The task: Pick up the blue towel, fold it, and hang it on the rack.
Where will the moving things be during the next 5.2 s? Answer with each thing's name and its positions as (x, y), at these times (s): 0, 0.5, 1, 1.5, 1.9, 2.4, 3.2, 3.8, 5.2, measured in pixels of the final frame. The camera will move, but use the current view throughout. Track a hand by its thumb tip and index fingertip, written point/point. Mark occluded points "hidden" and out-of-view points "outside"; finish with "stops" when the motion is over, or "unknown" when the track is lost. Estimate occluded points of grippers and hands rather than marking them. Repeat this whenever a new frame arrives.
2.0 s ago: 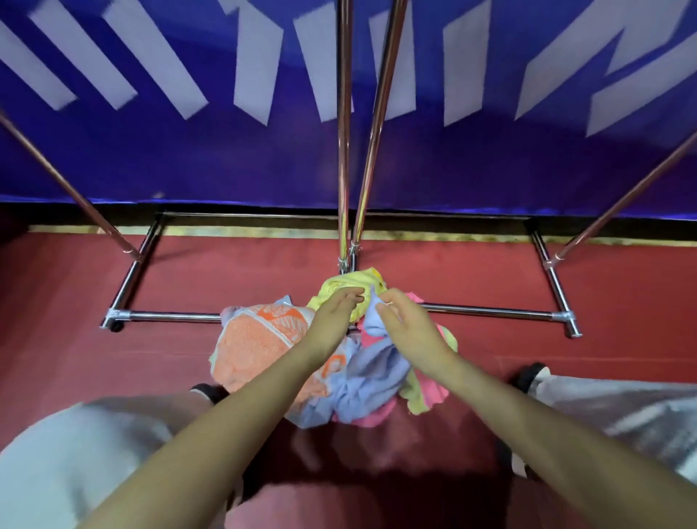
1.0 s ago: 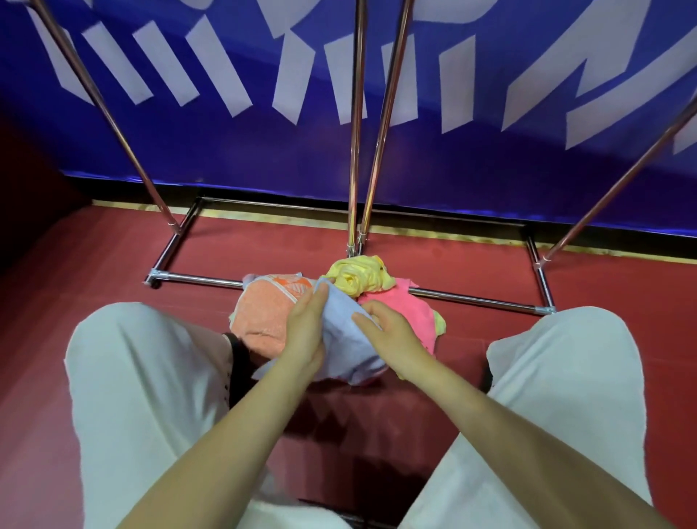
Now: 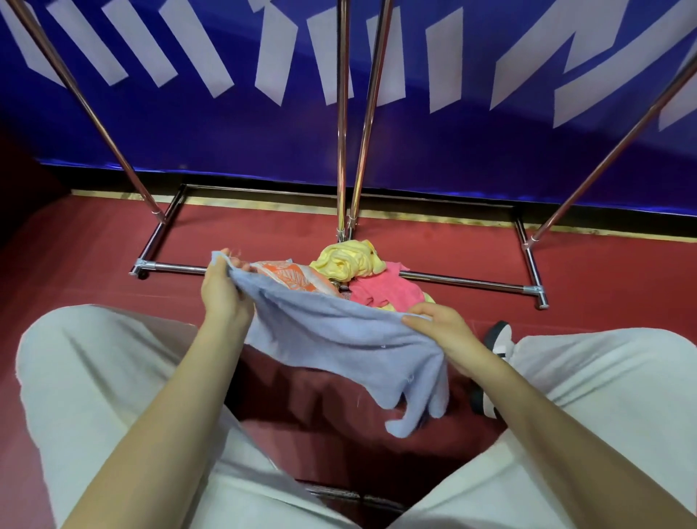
light blue towel: (340, 338) (390, 347) (371, 333) (349, 323) (334, 324) (355, 326) (346, 324) (355, 332) (366, 327)
left hand: (223, 256)/(231, 253) (379, 303)/(387, 299) (357, 291)/(364, 296) (301, 260)/(309, 261) (235, 254)/(235, 259) (298, 273)/(301, 281) (339, 278)/(347, 289) (352, 286)/(365, 290) (297, 269)/(312, 290)
right hand: (401, 318)/(404, 322) (403, 295)/(400, 298) (377, 300)/(377, 301) (380, 314)/(386, 329) (411, 328)/(428, 342) (409, 315)/(399, 308) (362, 293)/(369, 306) (370, 281)/(358, 269) (432, 258)/(425, 277)

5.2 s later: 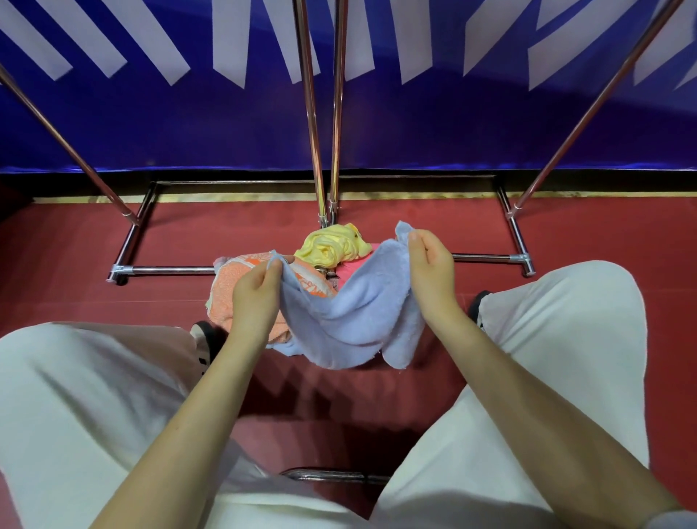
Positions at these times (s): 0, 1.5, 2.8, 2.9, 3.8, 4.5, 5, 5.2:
light blue towel: (351, 314) (343, 317) (348, 321) (351, 321) (298, 310) (307, 323) (325, 309) (328, 315)
left hand: (274, 261)/(291, 282) (312, 271)/(334, 271) (330, 270)/(349, 272) (333, 270)/(352, 273) (241, 244)/(257, 241) (226, 247)/(243, 243) (246, 246)/(260, 241) (241, 246)/(256, 241)
right hand: (412, 237)/(406, 257) (354, 263)/(334, 258) (346, 267)/(348, 269) (349, 266)/(351, 268) (333, 312)/(351, 328) (375, 331)/(383, 311) (405, 322)/(416, 320) (408, 317)/(417, 319)

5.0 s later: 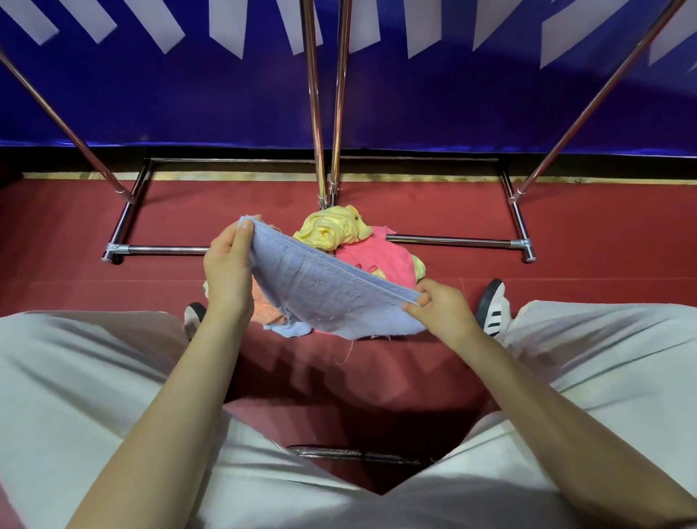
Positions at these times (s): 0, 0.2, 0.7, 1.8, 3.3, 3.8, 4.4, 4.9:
light blue towel: (327, 290) (331, 296) (339, 283) (325, 276) (335, 288) (353, 306) (339, 302) (351, 319)
left hand: (247, 224)/(262, 219) (242, 223)/(257, 218) (235, 233)/(244, 230) (212, 235)/(229, 233) (314, 244)/(329, 249) (333, 244)/(348, 244) (326, 258)/(349, 261) (342, 258)/(355, 266)
right hand: (407, 305)/(418, 303) (411, 300)/(419, 302) (427, 263)/(431, 264) (412, 217)/(424, 225) (341, 241)/(332, 242) (339, 244)/(336, 235) (339, 259)/(336, 261) (353, 255)/(358, 259)

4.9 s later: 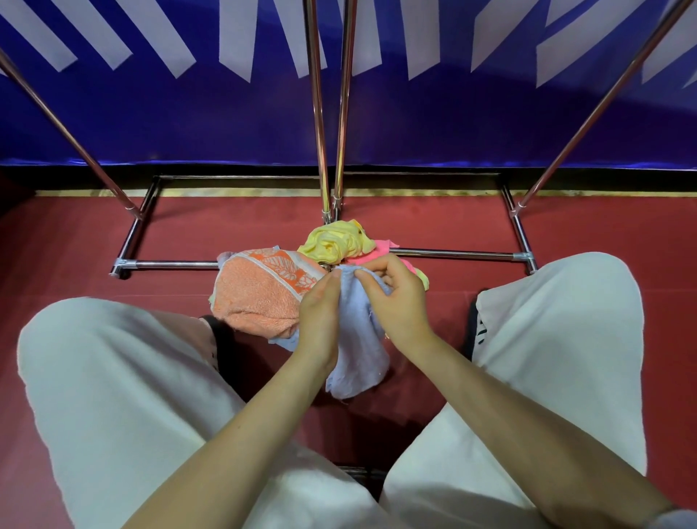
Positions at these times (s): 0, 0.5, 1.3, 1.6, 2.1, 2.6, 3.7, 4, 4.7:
light blue towel: (357, 333) (351, 333) (331, 307) (332, 311) (335, 306) (339, 302) (345, 309) stops
left hand: (347, 273)/(361, 281) (355, 277)/(362, 287) (308, 264)/(321, 270) (311, 263)/(325, 262) (307, 262)/(321, 263) (300, 255)/(319, 259) (312, 263)/(326, 264) (322, 262)/(341, 268) (331, 263)/(349, 267)
right hand: (358, 270)/(363, 274) (359, 277)/(367, 280) (363, 299)/(360, 293) (366, 300)/(371, 293) (377, 292)/(381, 271) (384, 278)/(396, 285) (357, 265)/(367, 272) (350, 264)/(343, 268) (347, 273)/(360, 265)

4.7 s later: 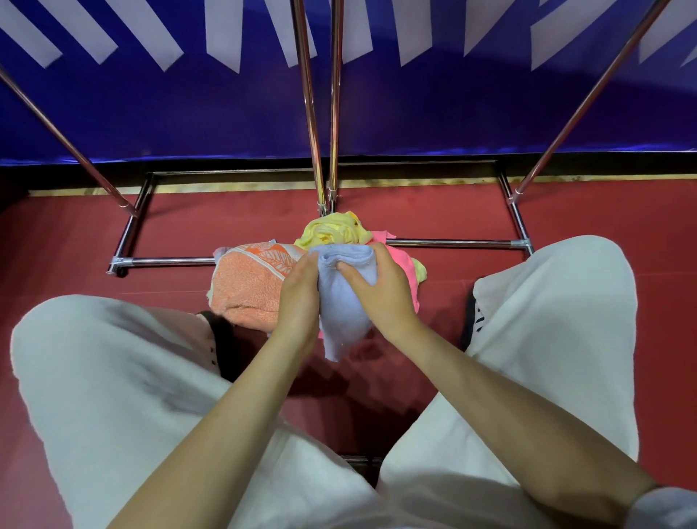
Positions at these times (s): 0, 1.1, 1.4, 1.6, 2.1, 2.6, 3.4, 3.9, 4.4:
light blue towel: (342, 300) (346, 306) (335, 306) (329, 310) (309, 299) (288, 249) outside outside outside
left hand: (323, 253)/(341, 257) (317, 260)/(333, 254) (288, 244)/(303, 241) (274, 240)/(287, 240) (240, 238)/(250, 236) (214, 204)/(225, 193) outside outside outside
right hand: (340, 263)/(353, 255) (350, 321)/(347, 307) (352, 312)/(350, 314) (340, 330)/(341, 324) (346, 331)/(336, 327) (332, 272)/(325, 271) outside outside outside

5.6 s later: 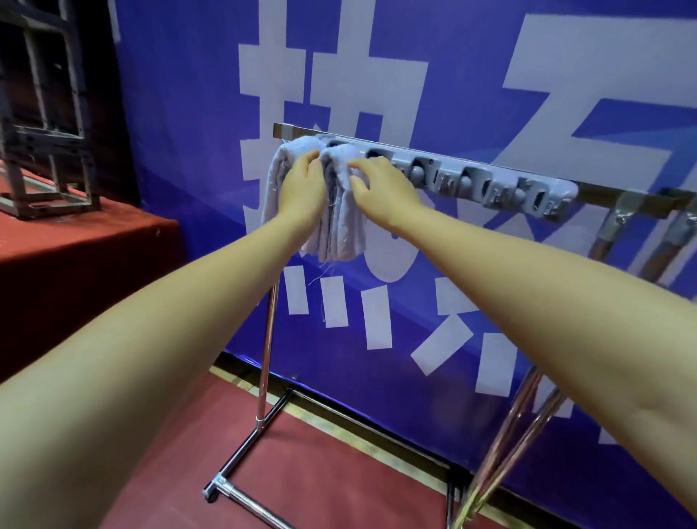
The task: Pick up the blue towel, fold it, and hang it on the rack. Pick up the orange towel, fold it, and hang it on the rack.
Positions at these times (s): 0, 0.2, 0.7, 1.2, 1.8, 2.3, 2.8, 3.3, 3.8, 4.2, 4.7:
left hand: (317, 159)/(326, 152) (331, 176)/(345, 164) (460, 463)/(484, 491) outside outside outside outside outside outside outside outside
right hand: (356, 177)/(349, 164) (398, 212)/(384, 195) (575, 518)/(547, 511) outside outside outside outside outside outside outside outside

